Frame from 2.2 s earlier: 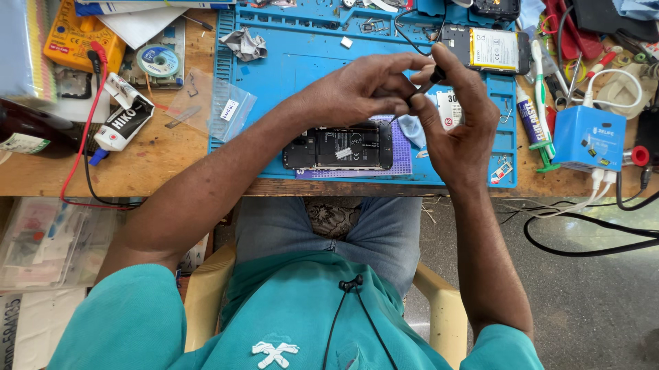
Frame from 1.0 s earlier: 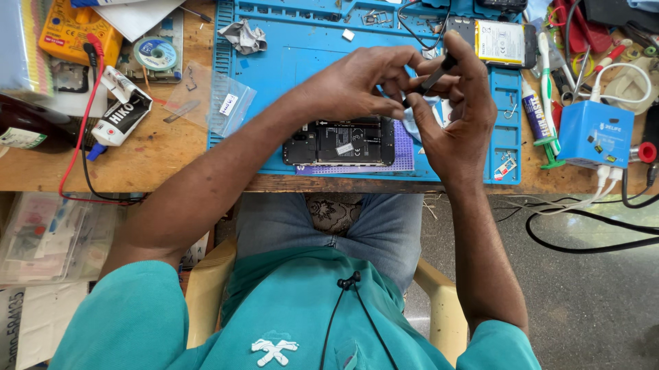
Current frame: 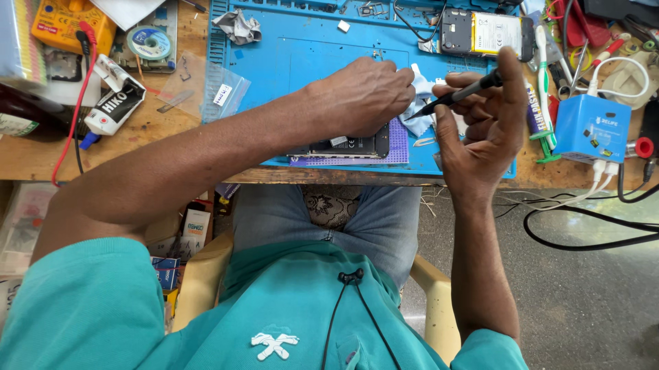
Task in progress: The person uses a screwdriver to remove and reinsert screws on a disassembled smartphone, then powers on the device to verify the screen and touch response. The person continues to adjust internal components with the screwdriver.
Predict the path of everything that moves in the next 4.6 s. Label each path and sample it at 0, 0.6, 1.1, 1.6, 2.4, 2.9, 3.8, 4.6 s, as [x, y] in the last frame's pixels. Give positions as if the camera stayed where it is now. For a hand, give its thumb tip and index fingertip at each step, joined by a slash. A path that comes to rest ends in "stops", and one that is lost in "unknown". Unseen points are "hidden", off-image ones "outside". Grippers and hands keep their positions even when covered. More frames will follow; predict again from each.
black precision screwdriver: [454, 97] [423, 101] [413, 98] [428, 90] [423, 91] [419, 95] [426, 109] [423, 108]
left hand: [395, 103]/[385, 96] [374, 129]/[376, 106] [392, 115]/[418, 67] [411, 113]/[445, 60] [406, 123]/[443, 63] [409, 129]/[436, 73] [371, 144]/[385, 106] [408, 133]/[436, 78]
right hand: [440, 105]/[504, 65] [405, 110]/[452, 68] [410, 105]/[434, 59] [418, 97]/[451, 57] [418, 95]/[442, 56] [406, 107]/[437, 62] [413, 117]/[457, 72] [404, 121]/[439, 78]

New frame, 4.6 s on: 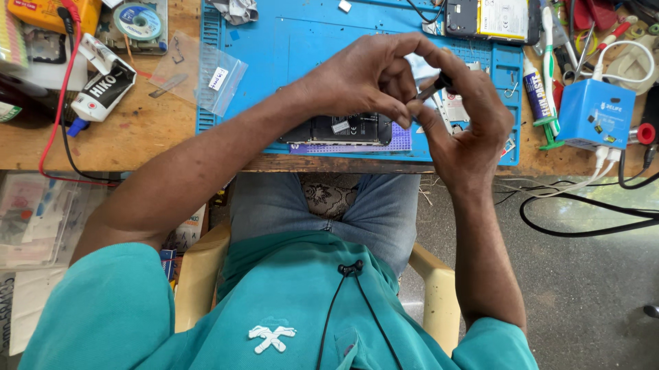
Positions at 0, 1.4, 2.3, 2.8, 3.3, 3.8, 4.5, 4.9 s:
black precision screwdriver: [426, 94] [426, 92] [455, 88] [420, 119] [418, 124] [417, 123] [416, 112] [422, 108]
left hand: [410, 120]/[439, 63] [407, 126]/[440, 66] [385, 124]/[398, 101] [364, 146]/[398, 96] [354, 155]/[396, 92] [357, 149]/[397, 92] [402, 129]/[433, 79] [403, 138]/[426, 80]
right hand: [407, 107]/[444, 61] [410, 104]/[445, 58] [428, 98]/[507, 49] [402, 130]/[450, 82] [399, 133]/[445, 92] [391, 132]/[443, 92] [401, 124]/[419, 84] [401, 118]/[422, 74]

